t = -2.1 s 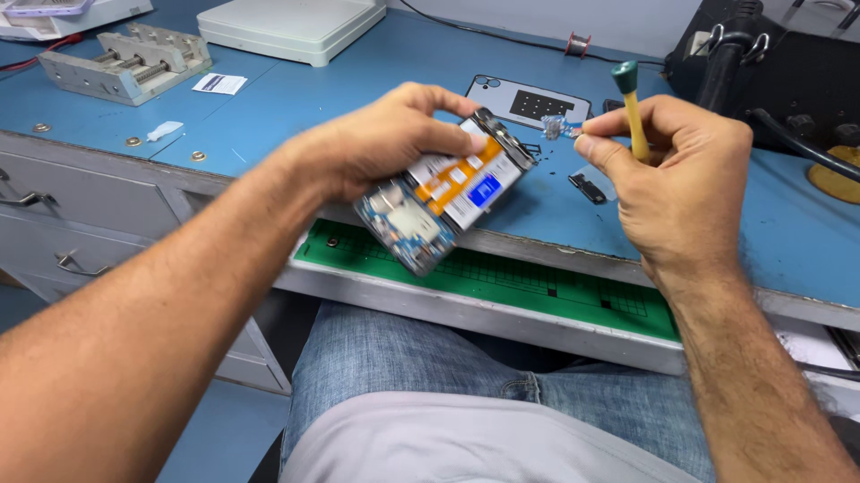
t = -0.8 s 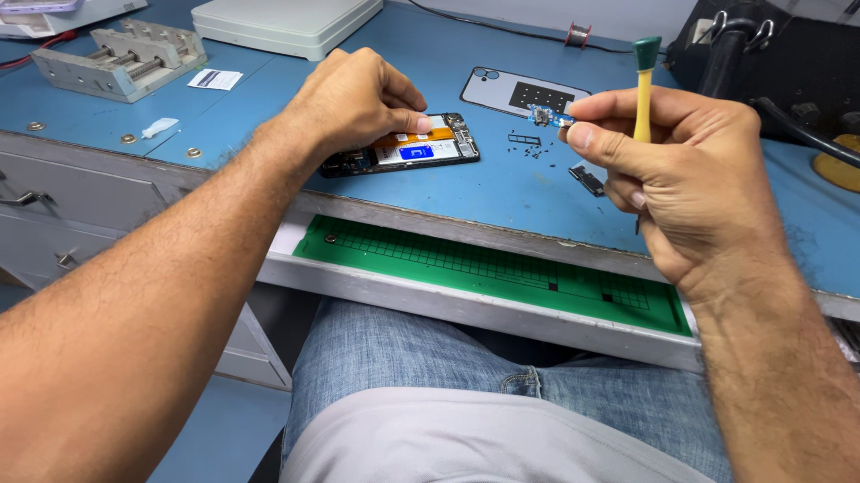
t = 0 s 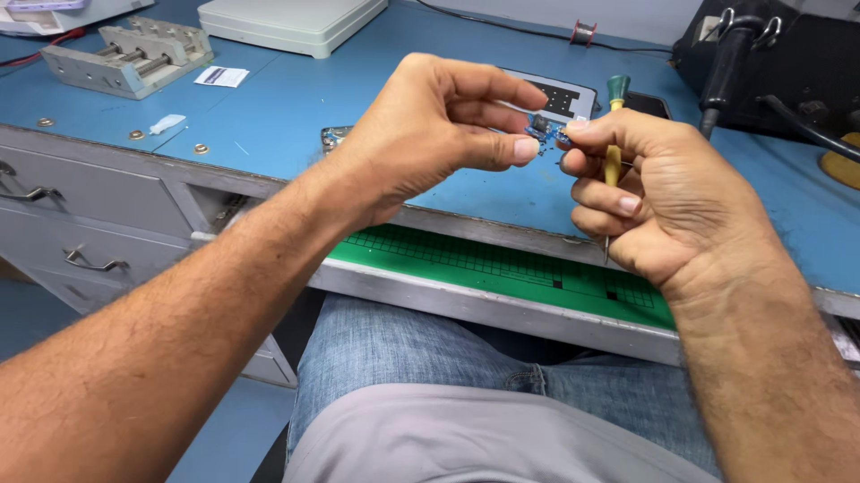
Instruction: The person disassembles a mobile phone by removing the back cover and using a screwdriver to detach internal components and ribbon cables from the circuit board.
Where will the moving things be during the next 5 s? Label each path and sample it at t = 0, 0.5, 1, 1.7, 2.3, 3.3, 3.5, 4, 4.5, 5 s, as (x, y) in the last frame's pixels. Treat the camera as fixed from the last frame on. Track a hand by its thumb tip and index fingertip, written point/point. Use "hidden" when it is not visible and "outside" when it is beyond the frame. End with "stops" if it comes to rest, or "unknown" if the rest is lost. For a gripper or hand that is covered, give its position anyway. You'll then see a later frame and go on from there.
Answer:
small blue charging board: (548, 130) (545, 116) (557, 112) (564, 101) (563, 96) (567, 91) (568, 89) (571, 90) (571, 92) (565, 100)
yellow screwdriver with green cap: (613, 164) (628, 160) (626, 150) stops
left hand: (533, 153)/(543, 101) (521, 134)/(527, 99) (528, 131)/(535, 92) (538, 99)/(537, 78) (536, 98)/(531, 31) (541, 102)/(527, 5) (539, 104)/(525, 5) (540, 106)/(529, 11) (542, 107)/(531, 12) (530, 118)/(524, 30)
right hand: (583, 126)/(596, 141) (623, 156)/(611, 151) (644, 125)/(633, 99) (584, 106)/(588, 90) (587, 110)/(591, 86) unknown

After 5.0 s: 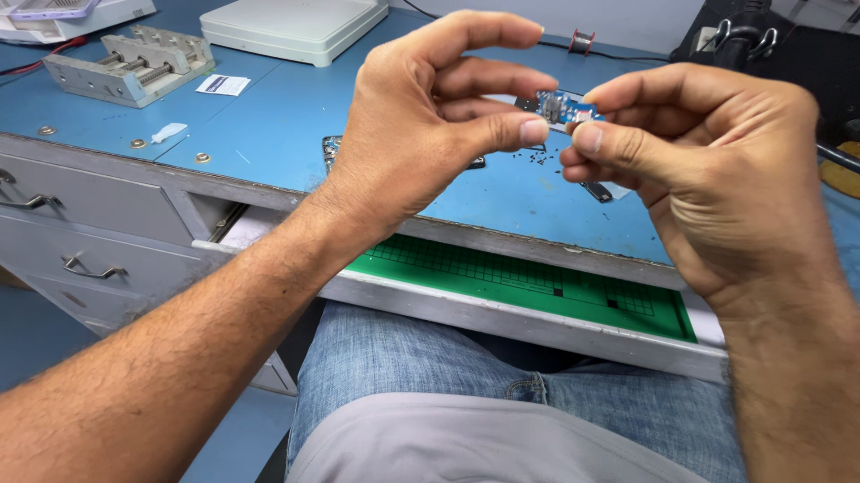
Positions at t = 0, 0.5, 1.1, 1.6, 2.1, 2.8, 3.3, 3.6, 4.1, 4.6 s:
opened smartphone body: (332, 149) (332, 149) (414, 150) (413, 144) (445, 129) (488, 125) (529, 148) (533, 152) (541, 161) (540, 169)
small blue charging board: (567, 110) (552, 137) (540, 180) (534, 186) hidden hidden hidden hidden hidden hidden
blue motherboard with metal shield: hidden (336, 152) hidden hidden (385, 117) (502, 54) (553, 72) (567, 81) (563, 82) (562, 93)
left hand: (532, 127)/(527, 40) (526, 144)/(527, 70) (395, 178)/(354, 50) (396, 182)/(370, 39) (419, 167)/(419, 10) (476, 97)/(490, 97) (520, 128)/(520, 106) (531, 144)/(526, 106) (526, 133)/(532, 115) (535, 135)/(536, 128)
right hand: (592, 125)/(592, 104) (575, 153)/(574, 129) (548, 190)/(557, 169) (555, 158)/(563, 139) (480, 145)/(498, 89) (510, 147)/(511, 135) (572, 114)/(576, 100) (575, 126)/(577, 118) (590, 118)/(592, 109) (646, 138)/(652, 124)

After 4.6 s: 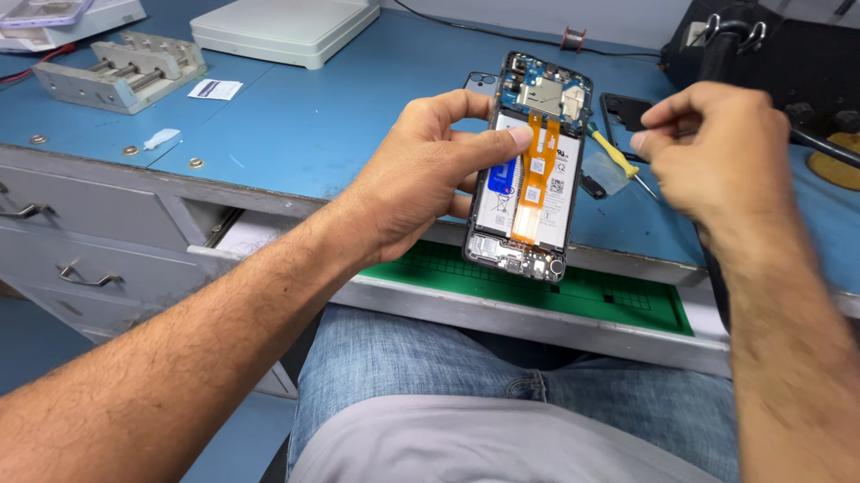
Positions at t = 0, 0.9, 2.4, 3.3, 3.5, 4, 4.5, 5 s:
opened smartphone body: (527, 166) (517, 183) (508, 189) (502, 204) (496, 214) (496, 216) (493, 223) (492, 226)
yellow screwdriver with green cap: (619, 158) (699, 74) (634, 136) hidden hidden hidden hidden hidden
blue motherboard with metal shield: (543, 91) (516, 110) (531, 114) (534, 128) (534, 136) (533, 138) (537, 147) (535, 149)
left hand: (521, 133)/(523, 126) (521, 146)/(517, 126) (530, 161)/(527, 124) (528, 168)/(536, 143) (527, 175)/(536, 150) (527, 175)/(535, 151) (527, 182)/(538, 165) (530, 189)/(540, 173)
right hand: (633, 134)/(639, 119) (721, 67)/(695, 59) (569, 156)/(568, 146) (574, 175)/(570, 170) (574, 184)/(571, 181) (573, 186)/(578, 188) (576, 195)/(574, 193) (567, 199)/(568, 197)

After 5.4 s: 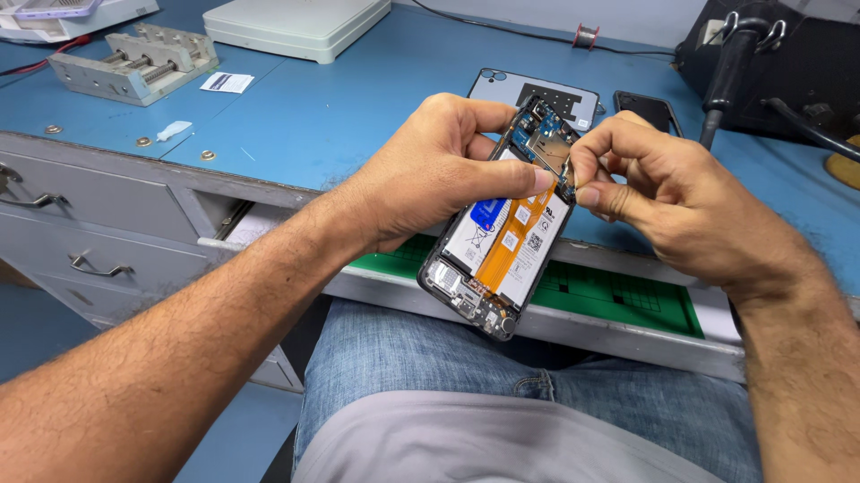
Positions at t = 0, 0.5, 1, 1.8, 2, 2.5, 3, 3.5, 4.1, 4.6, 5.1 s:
opened smartphone body: (501, 219) (538, 159) (546, 157) (549, 167) (551, 165) (549, 158) (545, 159) (555, 173) (535, 187) (514, 214) (517, 214)
blue motherboard with metal shield: (544, 138) (561, 78) (575, 79) (567, 87) (563, 84) (563, 75) (564, 80) (550, 90) (562, 111) (567, 153) (572, 164)
left hand: (543, 184)/(548, 167) (556, 137)/(546, 82) (569, 145)/(559, 68) (573, 145)/(554, 79) (565, 142)/(542, 89) (565, 131)/(548, 72) (563, 134)/(549, 71) (561, 131)/(558, 104) (560, 158)/(557, 111) (540, 195)/(546, 138) (553, 208)/(563, 95)
right hand: (578, 196)/(579, 190) (591, 131)/(593, 125) (600, 105)/(592, 112) (592, 114)/(589, 128) (592, 112)/(589, 126) (601, 106)/(594, 109) (597, 110)/(593, 115) (608, 113)/(609, 126) (606, 105)/(613, 88) (601, 158)/(600, 155) (606, 166)/(605, 171)

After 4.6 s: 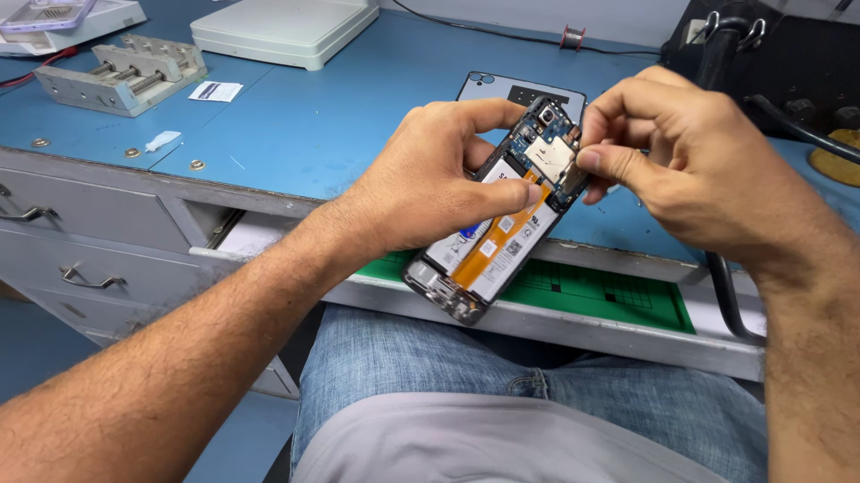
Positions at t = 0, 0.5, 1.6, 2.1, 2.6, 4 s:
opened smartphone body: (500, 212) (503, 212) (511, 174) (504, 156) (513, 159) (526, 167)
blue motherboard with metal shield: (551, 150) (557, 161) (533, 103) (517, 82) (527, 85) (543, 102)
left hand: (525, 192)/(531, 136) (537, 205)/(545, 93) (525, 154)/(501, 48) (516, 135)/(480, 28) (526, 142)/(488, 33) (519, 129)/(515, 42)
right hand: (584, 155)/(583, 151) (590, 162)/(590, 167) (600, 130)/(585, 124) (603, 124)/(580, 118) (595, 103)/(577, 102) (596, 119)/(605, 98)

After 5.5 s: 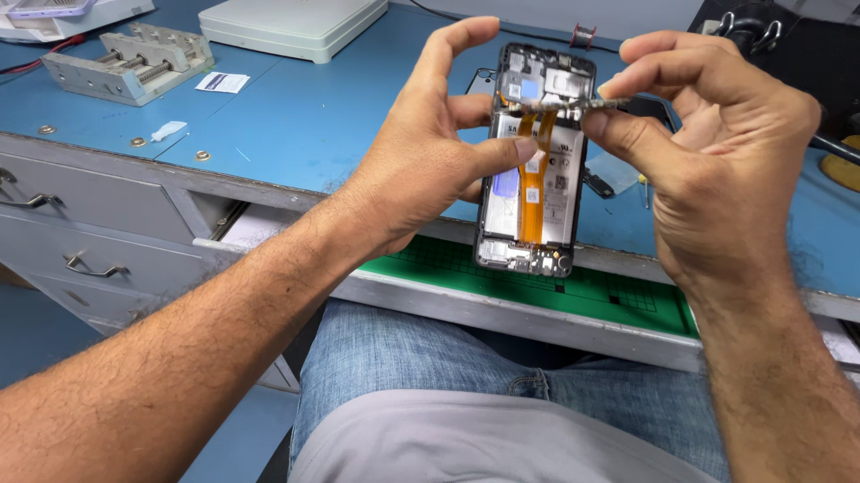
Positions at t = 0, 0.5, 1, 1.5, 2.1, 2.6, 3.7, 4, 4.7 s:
opened smartphone body: (536, 161) (540, 190) (540, 194) (539, 203) (537, 231) (529, 239) (493, 266) (500, 266) (510, 263)
blue motherboard with metal shield: (554, 105) (560, 103) (561, 118) (560, 128) (548, 155) (540, 156) (535, 193) (541, 193) (545, 182)
left hand: (530, 146)/(492, 24) (514, 122)/(528, 61) (512, 129)/(536, 59) (528, 142)/(529, 94) (511, 98)/(522, 143) (507, 103)/(514, 140) (520, 131)/(514, 175) (519, 134)/(514, 173) (518, 125)/(517, 178)
right hand: (591, 115)/(613, 101) (603, 105)/(599, 90) (613, 123)/(609, 109) (581, 130)/(575, 119) (568, 143)/(565, 128) (567, 149)/(557, 112) (569, 195)/(580, 201) (573, 186)/(588, 200) (584, 166)/(570, 164)

